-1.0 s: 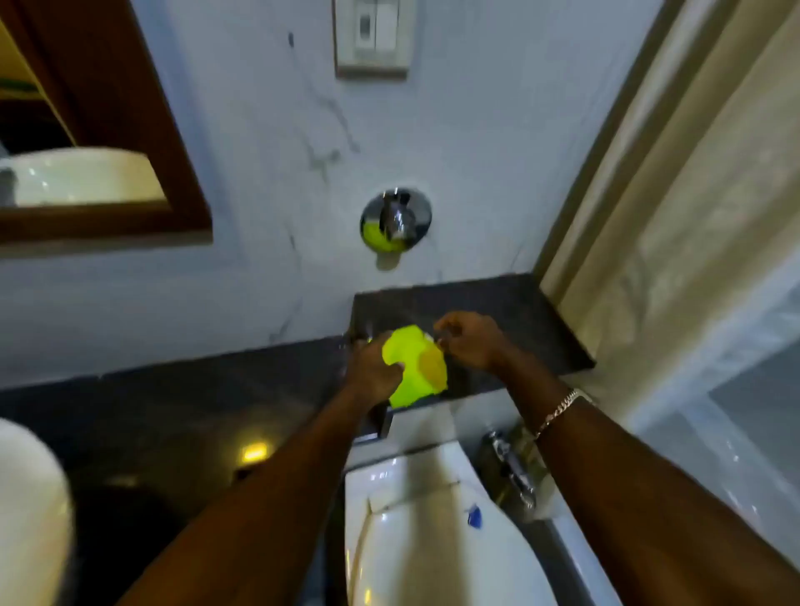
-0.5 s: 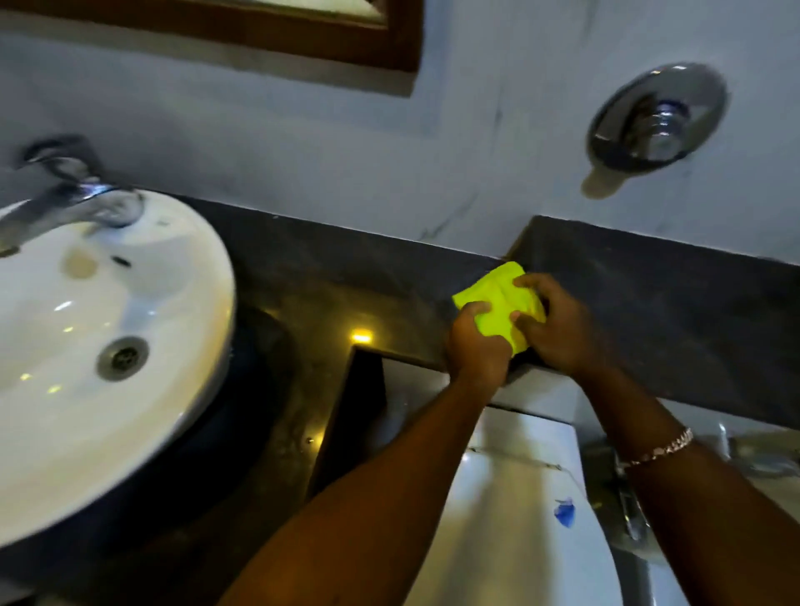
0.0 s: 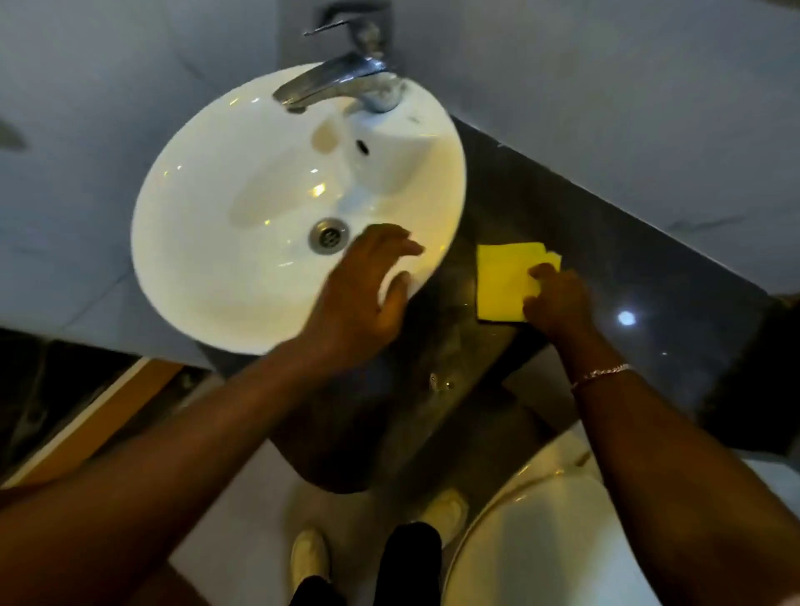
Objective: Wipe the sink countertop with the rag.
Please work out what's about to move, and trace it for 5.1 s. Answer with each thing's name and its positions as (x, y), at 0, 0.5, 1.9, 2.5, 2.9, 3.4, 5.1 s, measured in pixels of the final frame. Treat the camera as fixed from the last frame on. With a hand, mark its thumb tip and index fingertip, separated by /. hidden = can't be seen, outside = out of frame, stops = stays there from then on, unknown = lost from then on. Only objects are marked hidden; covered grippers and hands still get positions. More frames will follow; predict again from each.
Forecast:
yellow-green rag: (512, 281) (505, 293) (372, 385) (346, 437) (263, 374) (190, 297) (346, 343)
left hand: (405, 274)/(413, 248) (345, 315)/(328, 258) (278, 338)/(293, 275) (180, 303)/(232, 262) (173, 283)/(229, 245) (182, 288)/(233, 250) (237, 327)/(268, 320)
right hand: (529, 301)/(538, 271) (470, 310)/(472, 276) (345, 389)/(359, 357) (318, 430)/(350, 404) (239, 351)/(273, 344) (157, 289)/(170, 276) (353, 348)/(386, 331)

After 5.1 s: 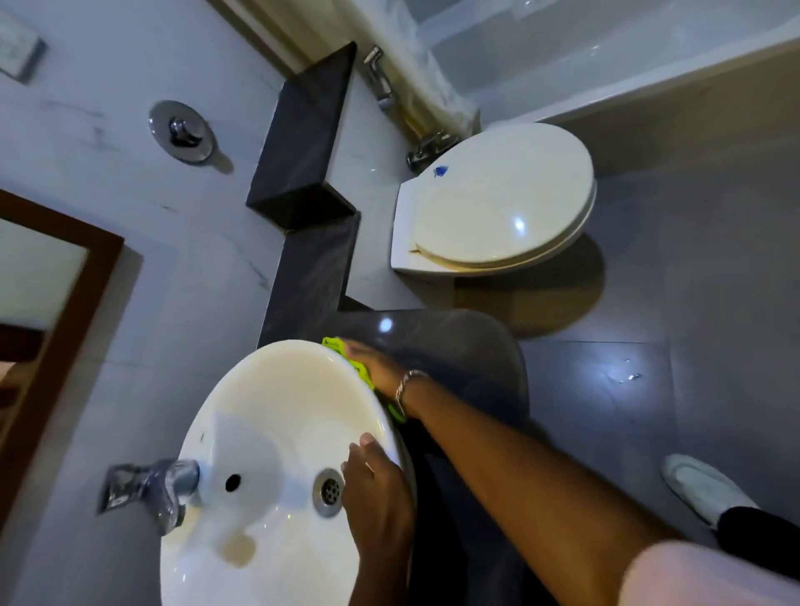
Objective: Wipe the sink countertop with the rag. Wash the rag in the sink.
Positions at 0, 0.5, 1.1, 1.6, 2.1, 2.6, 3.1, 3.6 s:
yellow-green rag: (360, 371) (435, 566) (242, 534) (219, 510) (225, 480) (221, 524) (179, 515) (218, 499)
left hand: (364, 443)/(370, 445) (385, 480)/(386, 474) (223, 550)/(227, 517) (193, 531)/(211, 511) (223, 494)/(219, 472) (222, 515)/(197, 489) (185, 538)/(166, 504) (233, 505)/(198, 502)
right hand: (348, 352)/(335, 346) (403, 521)/(400, 491) (124, 503)/(74, 464) (103, 494)/(80, 502) (201, 513)/(240, 529) (221, 596)/(208, 580) (187, 512)/(191, 500) (238, 506)/(217, 486)

